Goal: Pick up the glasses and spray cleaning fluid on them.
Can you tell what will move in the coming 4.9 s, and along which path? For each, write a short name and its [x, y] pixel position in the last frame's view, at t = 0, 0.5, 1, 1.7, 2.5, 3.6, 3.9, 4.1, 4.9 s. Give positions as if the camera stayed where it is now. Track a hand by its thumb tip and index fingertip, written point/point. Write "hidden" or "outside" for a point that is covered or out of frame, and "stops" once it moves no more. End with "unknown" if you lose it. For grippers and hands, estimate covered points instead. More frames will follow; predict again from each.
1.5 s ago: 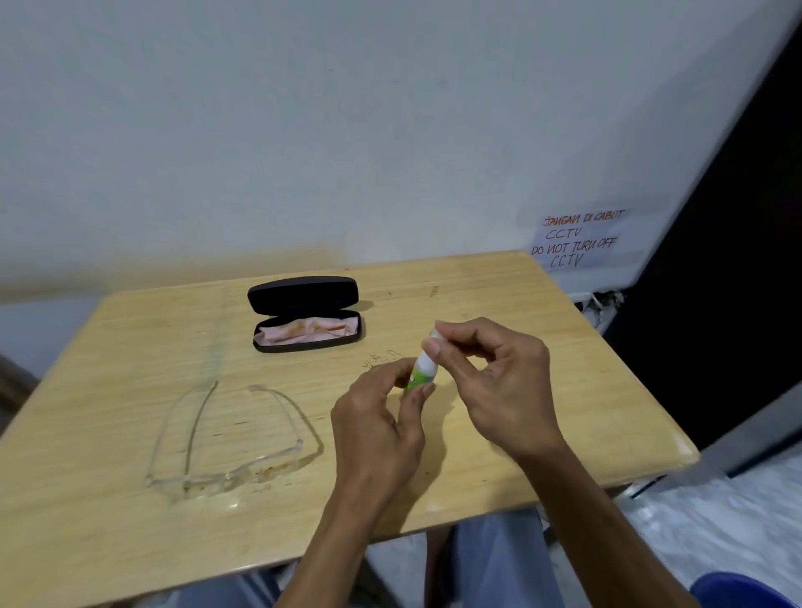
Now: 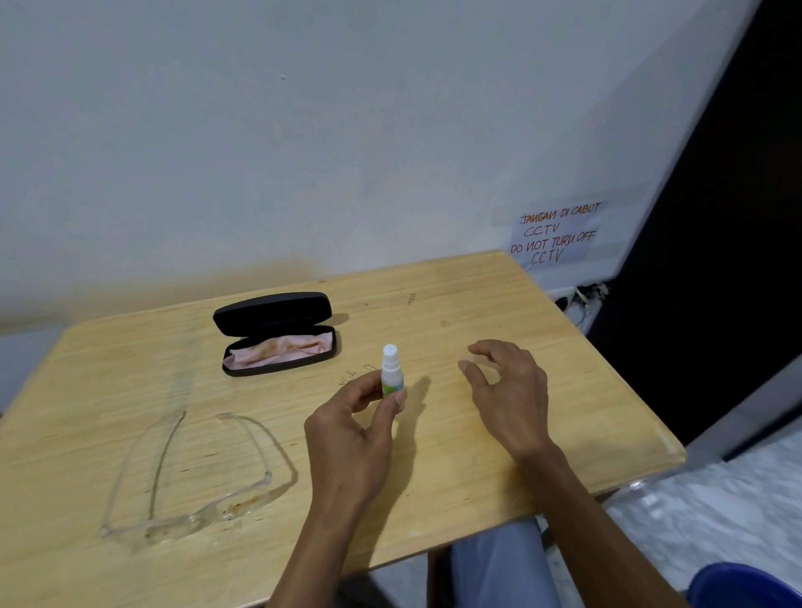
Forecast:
small spray bottle with green label: [392, 380] [390, 379] [355, 433] [333, 470] [308, 451] [128, 490] [165, 475] [104, 554] [228, 525]
clear-framed glasses: [190, 511] [190, 511] [190, 511] [182, 495] [229, 431] [189, 426] [187, 431] [189, 411] [152, 392]
left hand: [401, 392]/[394, 369] [405, 396]/[402, 376] [243, 474]/[232, 444] [198, 507]/[194, 504] [235, 425]/[257, 409] [222, 405]/[228, 406] [225, 408]/[227, 411] [220, 391]/[222, 399] [190, 372]/[189, 386]
right hand: [464, 368]/[469, 355] [396, 372]/[401, 336] [400, 379]/[398, 358] [370, 396]/[345, 391] [368, 374]/[354, 321] [261, 380]/[257, 337] [271, 375]/[264, 340] [274, 421]/[257, 370] [332, 401]/[322, 370]

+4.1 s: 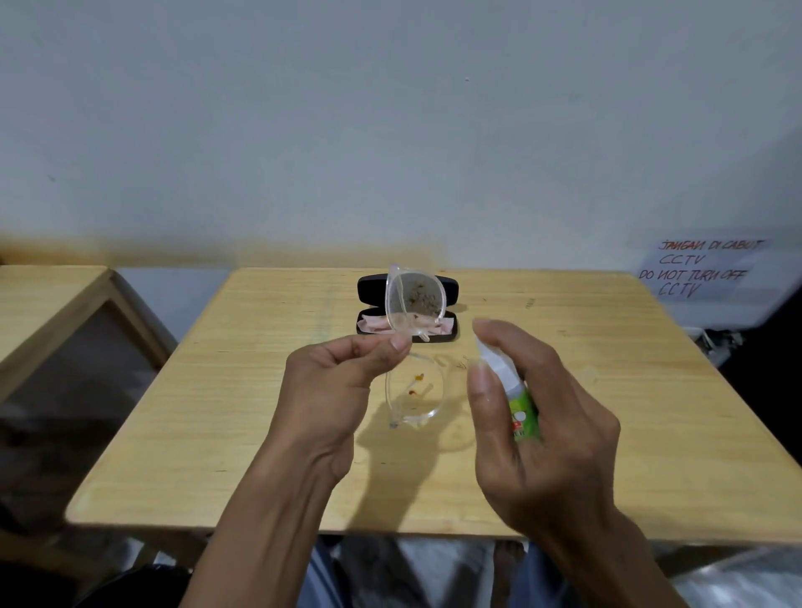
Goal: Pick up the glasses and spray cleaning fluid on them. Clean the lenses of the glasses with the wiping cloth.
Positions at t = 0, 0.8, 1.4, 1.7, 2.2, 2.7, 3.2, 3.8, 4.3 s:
small spray bottle with green label: [515, 399] [523, 419] [489, 405] [501, 391] [496, 363] [561, 353] [553, 336] stops
clear-framed glasses: [414, 343] [407, 319] [414, 332] [411, 343] [413, 358] [377, 364] [370, 369] [349, 362] [314, 339]
left hand: [415, 337]/[409, 345] [403, 315]/[401, 326] [402, 330]/[402, 334] [399, 342]/[397, 347] [405, 359]/[400, 366] [380, 349]/[367, 351] [364, 354]/[356, 372] [349, 349]/[343, 358] [325, 346]/[318, 342]
right hand: [486, 367]/[485, 321] [522, 366]/[519, 337] [474, 362]/[452, 348] [492, 344]/[469, 325] [495, 318]/[480, 297] [570, 333]/[585, 313] [555, 321]/[563, 305] [495, 308]/[503, 285] [424, 316]/[432, 308]

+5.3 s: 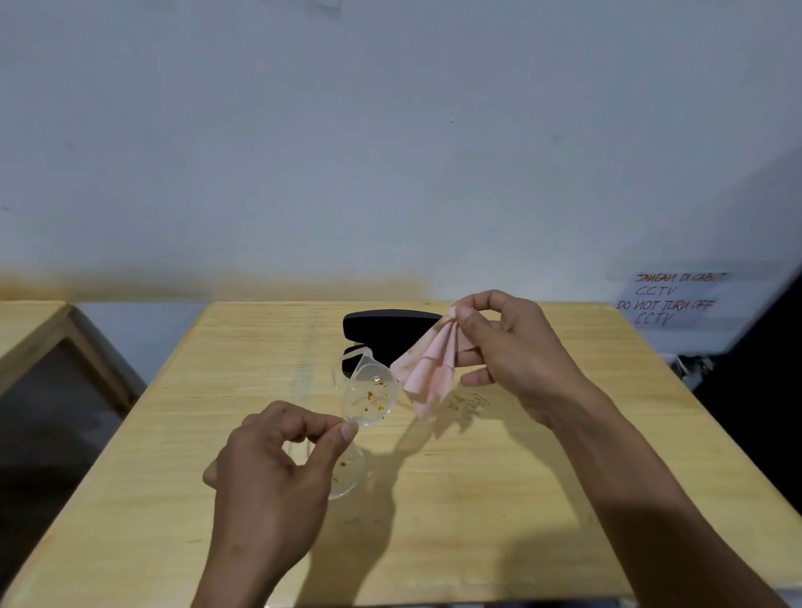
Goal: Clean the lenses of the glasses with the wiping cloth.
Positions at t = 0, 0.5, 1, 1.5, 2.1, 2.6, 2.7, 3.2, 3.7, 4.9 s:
clear-framed glasses: [355, 429] [405, 452] [413, 458] [406, 451] [412, 455] [413, 449] [415, 450] [421, 441] stops
pink wiping cloth: [432, 361] [435, 406] [437, 424] [432, 413] [434, 417] [436, 409] [442, 408] [437, 393] [438, 396] [454, 405]
left hand: [369, 413]/[353, 408] [407, 430]/[396, 463] [431, 426]/[413, 432] [407, 430]/[406, 445] [417, 436]/[410, 451] [417, 424]/[412, 436] [422, 427]/[416, 435] [425, 425]/[425, 429] [421, 425]/[419, 425] [425, 422]/[418, 427]
right hand: [459, 307]/[451, 317] [454, 350]/[447, 367] [436, 390]/[437, 378] [429, 410]/[426, 384] [421, 431]/[431, 405] [425, 423]/[428, 393] [429, 411]/[431, 387] [416, 402]/[433, 385] [418, 405]/[435, 389] [445, 417]/[457, 399]

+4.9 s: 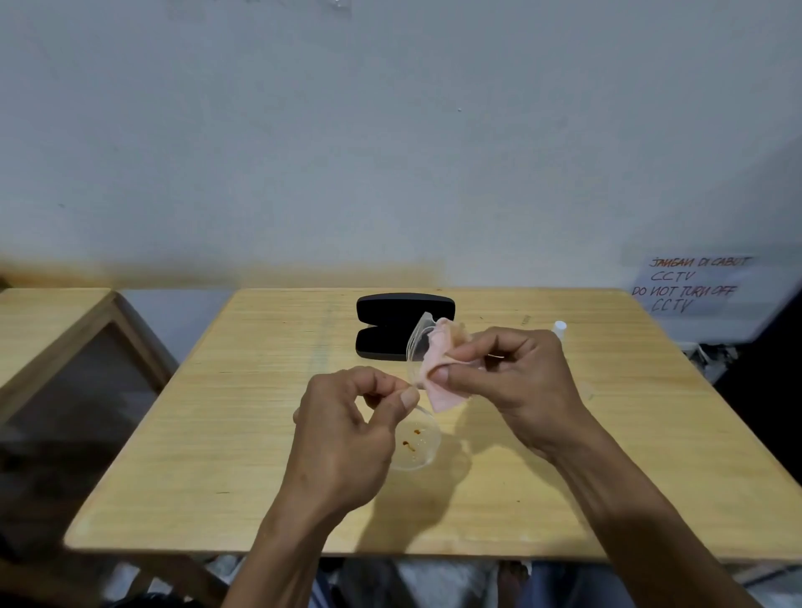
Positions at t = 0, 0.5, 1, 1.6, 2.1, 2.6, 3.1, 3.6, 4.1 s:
clear-framed glasses: [417, 397] [419, 392] [421, 387] [398, 348] [414, 349] [417, 348] stops
pink wiping cloth: [445, 364] [432, 349] [433, 348] [452, 386] [431, 389] [432, 394] [441, 390] [444, 394] [444, 401]
left hand: [421, 383]/[416, 388] [423, 374]/[417, 380] [423, 372]/[423, 382] [390, 343]/[393, 350] [413, 345]/[413, 359] [413, 347]/[414, 355] [415, 345]/[417, 359] stops
right hand: [440, 378]/[451, 363] [414, 376]/[444, 355] [422, 367]/[443, 356] [458, 409]/[465, 395] [424, 400]/[439, 384] [426, 383]/[432, 366] [435, 379]/[443, 367] [443, 376]/[450, 365] [440, 385]/[449, 377]

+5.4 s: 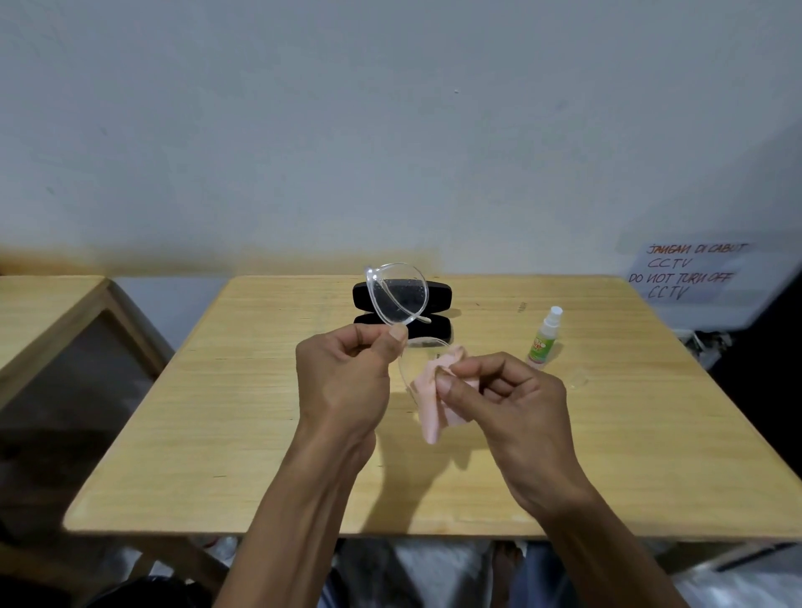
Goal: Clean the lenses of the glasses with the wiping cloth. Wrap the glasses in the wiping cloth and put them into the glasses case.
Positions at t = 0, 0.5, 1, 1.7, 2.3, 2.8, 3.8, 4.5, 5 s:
clear-framed glasses: [409, 331] [414, 336] [418, 337] [411, 338] [411, 341] [398, 344] [295, 425] [309, 402] [309, 402]
pink wiping cloth: [440, 391] [431, 380] [437, 378] [432, 391] [436, 387] [436, 397] [492, 400] [471, 412] [460, 427]
left hand: [403, 327]/[402, 343] [407, 333]/[408, 347] [413, 335]/[415, 351] [407, 333]/[405, 351] [408, 336]/[406, 355] [395, 339]/[393, 356] [297, 407]/[296, 411] [350, 413]/[336, 395] [448, 427]/[442, 434]
right hand: [444, 384]/[454, 373] [425, 369]/[437, 359] [429, 361]/[442, 352] [430, 388]/[430, 369] [438, 372]/[446, 361] [436, 386]/[440, 377] [501, 391]/[504, 383] [482, 397]/[482, 394] [479, 416]/[475, 414]

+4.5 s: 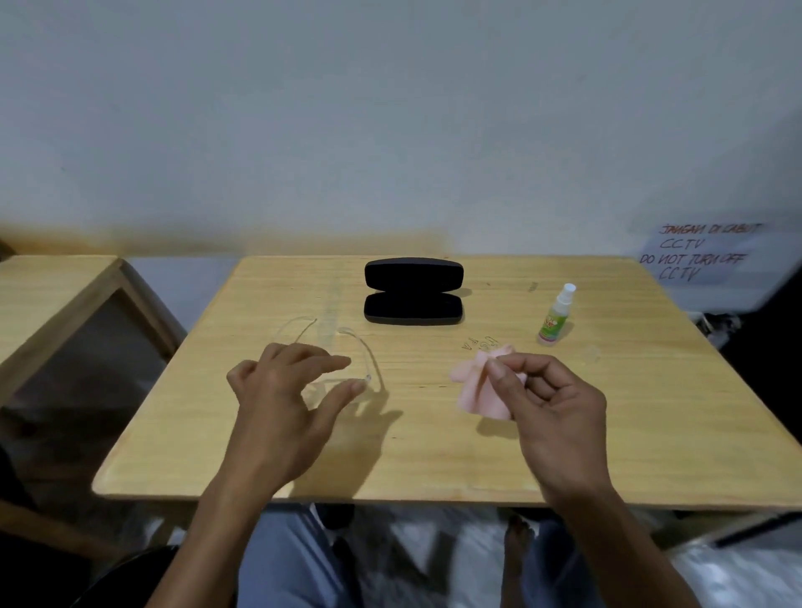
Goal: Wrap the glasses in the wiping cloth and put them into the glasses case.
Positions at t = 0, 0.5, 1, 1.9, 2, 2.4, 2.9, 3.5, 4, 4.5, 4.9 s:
pink wiping cloth: [486, 382] [477, 395] [463, 396] [438, 438] [418, 423] [445, 423] [459, 416] [463, 388] [476, 350] [524, 375] [471, 393]
left hand: [368, 382]/[353, 366] [466, 394]/[460, 402] [447, 387]/[440, 394] [442, 359]/[437, 393] [439, 357]/[428, 403] [434, 361]/[429, 382] [441, 367]/[425, 376] [410, 331]/[415, 344] [415, 308]/[415, 308] [477, 325]/[458, 301] [492, 328]/[459, 308]
right hand: [497, 368]/[497, 366] [496, 385]/[491, 384] [472, 406]/[463, 398] [454, 418]/[466, 423] [458, 409]/[468, 415] [454, 384]/[444, 400] [479, 369]/[459, 389] [513, 360]/[509, 359] [550, 284]/[542, 299] [495, 280]/[500, 313] [471, 352]/[460, 344]

